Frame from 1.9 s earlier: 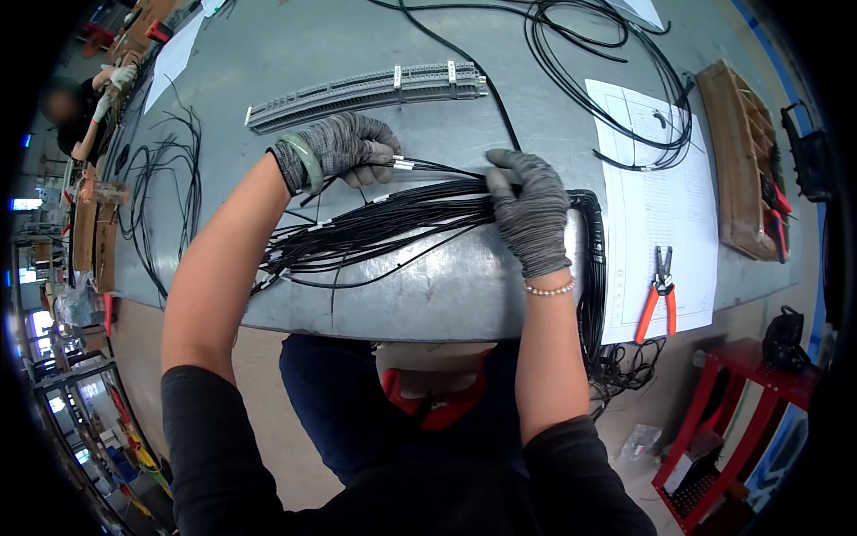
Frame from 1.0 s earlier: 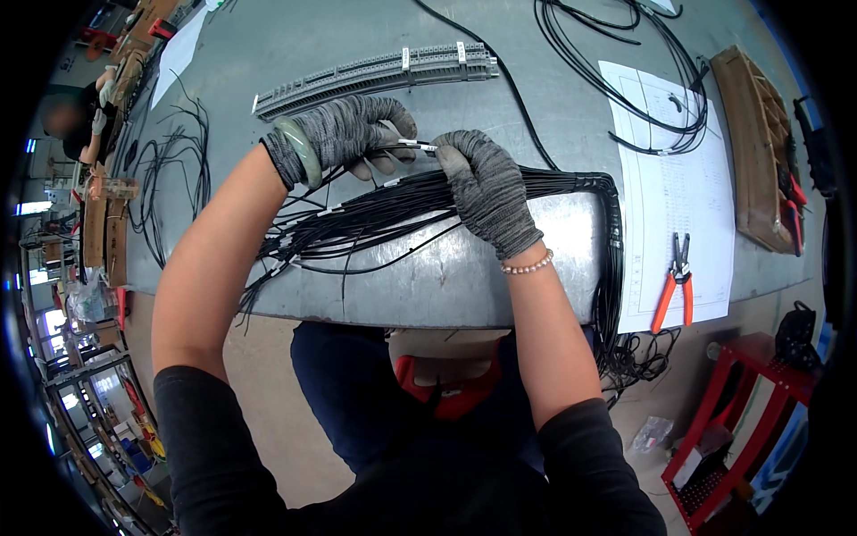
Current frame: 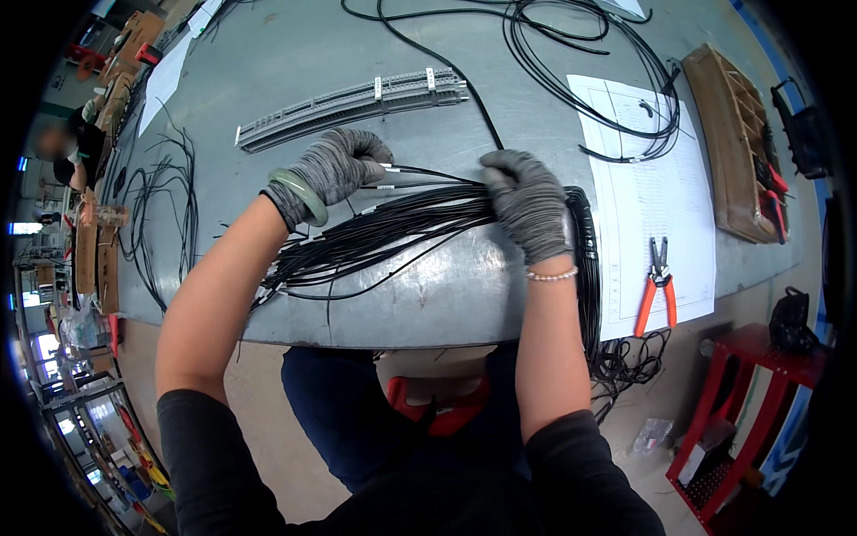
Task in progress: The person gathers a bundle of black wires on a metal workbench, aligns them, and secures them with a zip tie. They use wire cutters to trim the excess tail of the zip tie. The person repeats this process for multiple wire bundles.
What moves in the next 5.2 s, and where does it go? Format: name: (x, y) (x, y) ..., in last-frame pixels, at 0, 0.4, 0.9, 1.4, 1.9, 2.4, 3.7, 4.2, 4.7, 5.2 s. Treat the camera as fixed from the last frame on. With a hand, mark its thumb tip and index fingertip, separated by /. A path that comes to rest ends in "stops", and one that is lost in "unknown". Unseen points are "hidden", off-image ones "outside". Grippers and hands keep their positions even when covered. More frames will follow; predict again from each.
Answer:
bundle of black wires: (442, 209) (442, 209) (442, 209) (501, 203) (515, 203) (526, 201) (522, 200) (517, 200) (490, 203) (474, 204)
thin black wire with white label: (428, 172) (416, 173) (488, 114) (488, 125) (536, 111) (568, 109) (613, 76) (518, 89) (535, 108) (535, 108)
left hand: (378, 172)/(383, 165) (388, 171)/(390, 170) (467, 149)/(462, 125) (511, 162)/(505, 172) (538, 162)/(525, 167) (552, 159)/(537, 160) (580, 123)/(564, 120) (532, 149)/(532, 151) (449, 140)/(445, 135) (385, 193)/(388, 183)
right hand: (487, 168)/(488, 159) (445, 177)/(449, 171) (494, 144)/(491, 136) (543, 204)/(544, 184) (540, 210)/(548, 187) (538, 209)/(544, 182) outside/(631, 25) (540, 205)/(545, 183) (545, 209)/(547, 183) (544, 211)/(548, 184)

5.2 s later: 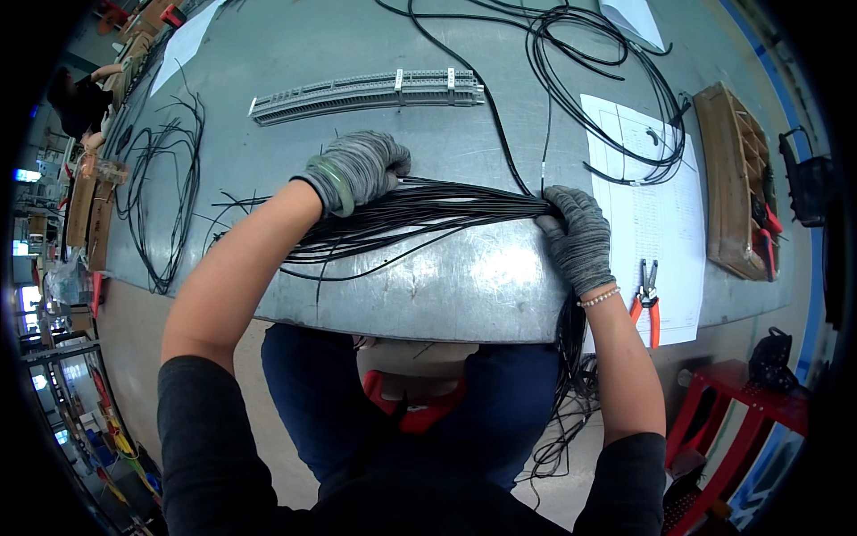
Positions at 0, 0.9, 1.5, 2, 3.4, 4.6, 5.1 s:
bundle of black wires: (475, 204) (486, 203) (513, 214) (520, 206) (521, 204) (505, 206) (500, 207)
thin black wire with white label: (449, 184) (503, 138) (613, 131) (533, 148) (518, 116) (534, 98) (544, 113)
left hand: (390, 180)/(395, 171) (470, 74)/(464, 66) (597, 131)/(586, 110) (528, 175)/(517, 175) (537, 179)/(526, 169) (514, 184)/(522, 175) (516, 182)/(522, 172)
right hand: (543, 219)/(549, 194) (544, 217)/(549, 195) (575, 186)/(625, 115) (682, 63)/(632, 52) (539, 214)/(543, 195) stops

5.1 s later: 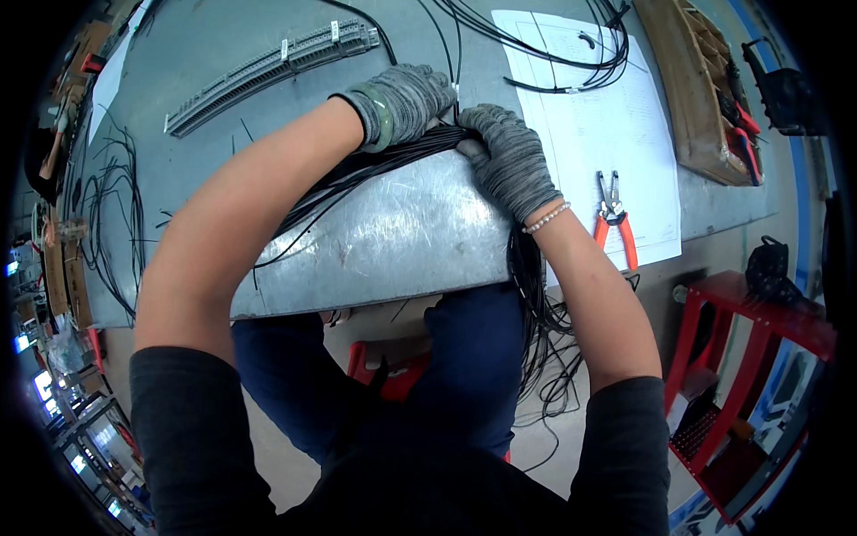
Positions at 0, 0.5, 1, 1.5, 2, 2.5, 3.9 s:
bundle of black wires: (418, 147) (417, 146) (422, 144) (411, 144) (395, 145) (421, 140) (435, 156)
thick black spiral cable wrap: (378, 27) (337, 51) (310, 64) (366, 227) (360, 292) (411, 291) (425, 301)
thin black wire with white label: (459, 47) (455, 57) (454, 73) stops
thin black wire with white label: (442, 38) (440, 55) (448, 70) stops
left hand: (434, 118)/(440, 106) (434, 110)/(451, 105) (466, 110)/(447, 124) (480, 240)/(458, 239) (278, 439)/(282, 442) (411, 153)/(399, 121) (466, 151)/(447, 143)
right hand: (465, 141)/(465, 122) (464, 140)/(466, 119) (464, 138)/(465, 117) (463, 140)/(459, 120) (455, 144)/(462, 135) (458, 146)/(465, 141) (461, 175)/(452, 161)

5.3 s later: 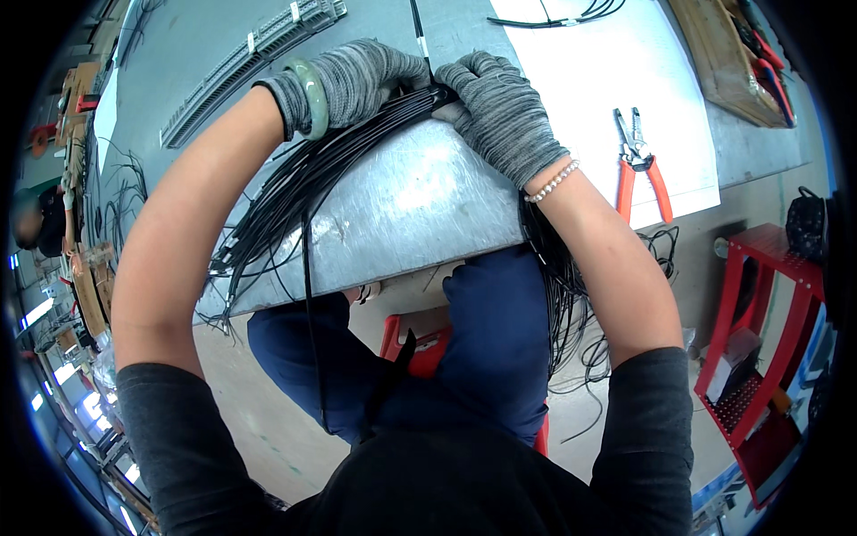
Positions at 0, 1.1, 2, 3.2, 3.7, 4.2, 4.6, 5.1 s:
bundle of black wires: (402, 113) (414, 104) (391, 114) (321, 152) (329, 147) (331, 144) (348, 139) (343, 141)
thick black spiral cable wrap: (307, 255) (255, 160) (237, 172) (276, 60) (179, 238) stops
long thin black wire with white label: (277, 131) (277, 131) (277, 131) (277, 131) (296, 154) (283, 56) (224, 68) (274, 63)
left hand: (401, 97)/(418, 84) (422, 117)/(413, 95) (427, 115)/(422, 88) (66, 147)/(64, 137) (286, 161)/(286, 145) (202, 56)/(232, 43) (113, 145)/(131, 127) (150, 11)/(95, 44)
right hand: (436, 110)/(445, 76) (432, 101)/(442, 74) (429, 104)/(429, 83) (432, 107)/(422, 93) (434, 110)/(422, 97) (429, 112)/(418, 97) (428, 114)/(421, 100) (431, 114)/(425, 100)

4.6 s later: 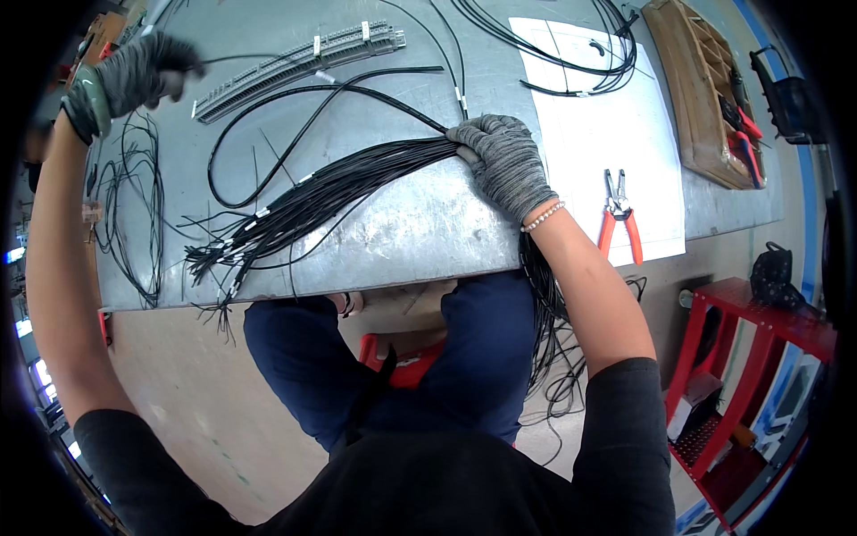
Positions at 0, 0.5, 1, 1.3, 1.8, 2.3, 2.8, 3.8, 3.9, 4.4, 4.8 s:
bundle of black wires: (404, 155) (401, 156) (423, 153) (416, 153) (432, 151) (452, 151) (412, 155) (455, 144) stops
long thin black wire with white label: (288, 59) (325, 70) (329, 77) (331, 75) (374, 24) (462, 45) (394, 9) (479, 1) (410, 13) outside outside
left hand: (167, 92)/(188, 81) outside (403, 139)/(392, 134) (398, 91)/(404, 101) (443, 108)/(433, 112) (455, 113)/(450, 99) outside/(383, 14) (505, 18)/(484, 35) (500, 32)/(483, 38) (447, 107)/(441, 100) (444, 73)/(445, 73)
right hand: (459, 150)/(454, 137) (461, 150)/(458, 137) (458, 149)/(453, 136) (458, 151)/(453, 135) (464, 153)/(464, 135) (464, 151)/(461, 132) (463, 154)/(462, 136) (523, 83)/(528, 60) (464, 26)/outside (298, 51)/(326, 23) unknown

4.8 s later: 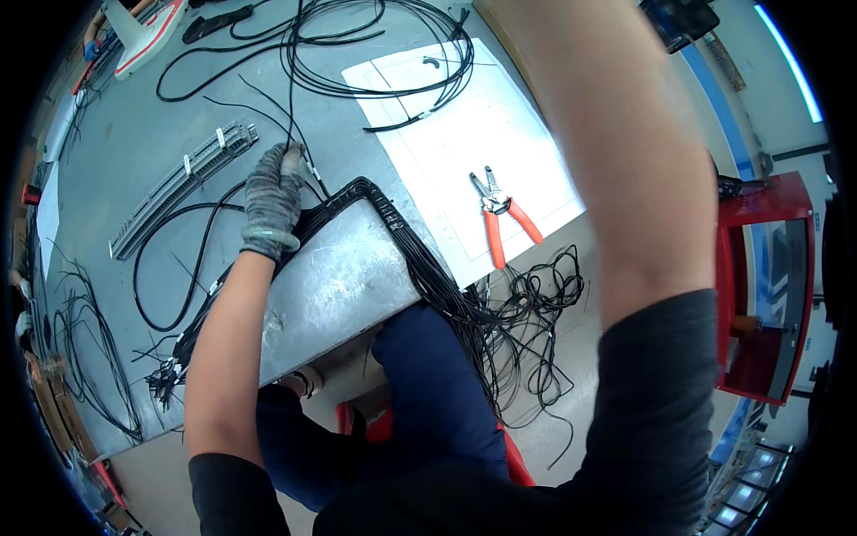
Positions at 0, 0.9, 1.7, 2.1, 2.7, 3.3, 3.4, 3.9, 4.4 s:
long thin black wire with white label: (292, 67) (341, 73) (334, 72) (254, 66) (246, 60) (254, 66) stops
left hand: (295, 152)/(299, 151) (328, 137)/(323, 129) (330, 168)/(326, 176) (328, 183)/(318, 191) (311, 175)/(310, 184) (299, 205)/(305, 195) (292, 219)/(303, 204) (294, 217)/(295, 204) (300, 212)/(302, 201)
right hand: outside outside (348, 212)/(346, 190) (348, 214)/(340, 190) (341, 217)/(333, 191) stops

